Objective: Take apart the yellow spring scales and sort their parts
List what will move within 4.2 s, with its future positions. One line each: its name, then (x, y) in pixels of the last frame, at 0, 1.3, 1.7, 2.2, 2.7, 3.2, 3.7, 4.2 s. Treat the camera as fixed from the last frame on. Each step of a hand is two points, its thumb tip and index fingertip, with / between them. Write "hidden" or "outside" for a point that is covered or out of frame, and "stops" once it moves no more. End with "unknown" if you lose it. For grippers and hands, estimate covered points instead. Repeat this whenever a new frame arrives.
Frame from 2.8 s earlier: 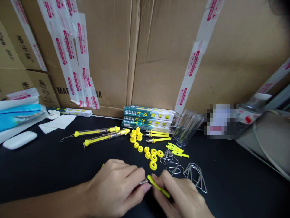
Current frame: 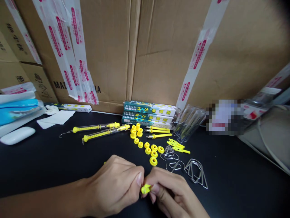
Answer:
flat yellow plastic strip: (146, 190) (153, 174) (155, 177) (157, 181) (155, 186) (156, 175) (180, 143) hidden
yellow rod with metal spring: (123, 176) (124, 173) (120, 172) (121, 174) (121, 184) (122, 179) (135, 173) (140, 166)
left hand: (143, 177)/(138, 196) (147, 174)/(142, 178) (147, 176)/(138, 183) (145, 176)/(139, 183) (143, 178)/(137, 191) (140, 170)/(131, 188) (141, 172)/(146, 181) (136, 167)/(137, 168)
right hand: (146, 180)/(147, 204) (147, 174)/(144, 184) (145, 176)/(148, 186) (148, 176)/(153, 190) (147, 185)/(148, 195) (166, 183)/(151, 175) (180, 139)/(179, 139) (157, 189)/(152, 159)

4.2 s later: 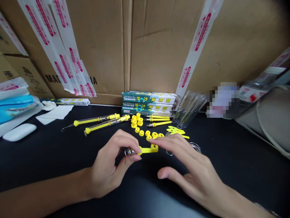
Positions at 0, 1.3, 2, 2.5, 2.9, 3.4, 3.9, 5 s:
yellow rod with metal spring: (141, 151) (158, 125) stops
yellow spring scale: (107, 124) (103, 119) (134, 158) (120, 150) (117, 150) (112, 152) (107, 160) (110, 154)
left hand: (138, 153)/(139, 153) (104, 120)/(103, 119) (124, 160)/(131, 153) (122, 151)/(130, 148) (133, 168)/(132, 151) (135, 166)/(132, 154) (125, 164)/(131, 157) (133, 156)/(131, 148)
right hand: (158, 170)/(153, 144) (160, 129)/(156, 127) (158, 177)/(147, 156) (148, 163)/(143, 156) (146, 172)/(146, 171) (140, 176)/(147, 182) (147, 170)/(147, 166) (151, 165)/(142, 167)

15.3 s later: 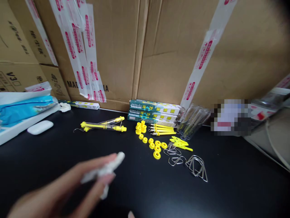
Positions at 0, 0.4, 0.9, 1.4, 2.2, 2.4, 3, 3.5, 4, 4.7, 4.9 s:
yellow spring scale: (104, 127) (104, 127) (104, 127) (104, 127) (104, 127) (104, 127) (133, 166) (133, 169) (132, 168) (133, 168) (132, 164)
white tissue sheet: hidden (66, 106) (72, 112) (76, 112) stops

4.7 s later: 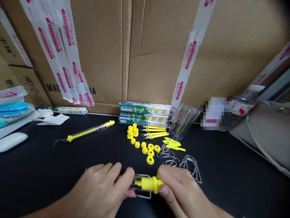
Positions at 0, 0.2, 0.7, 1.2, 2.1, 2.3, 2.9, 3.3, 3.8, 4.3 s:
yellow spring scale: (124, 180) (123, 175) (119, 183) (117, 182) (118, 181) (118, 182) (116, 181) (119, 181) (120, 183) (122, 184)
left hand: (127, 178)/(127, 186) (121, 175)/(129, 181) (119, 184)/(126, 188) (120, 186)/(125, 190) (126, 179)/(124, 187) (126, 181)/(121, 194) (118, 182)/(123, 188) (118, 185)/(122, 188) (117, 186)/(123, 187) (115, 187)/(122, 189)
right hand: (161, 186)/(164, 199) (161, 185)/(163, 195) (156, 191)/(160, 198) (153, 186)/(155, 194) (149, 191)/(155, 192) (150, 190)/(150, 187) (161, 165)/(150, 152) (145, 149)/(141, 143) (143, 145)/(133, 145) (137, 146)/(129, 139)

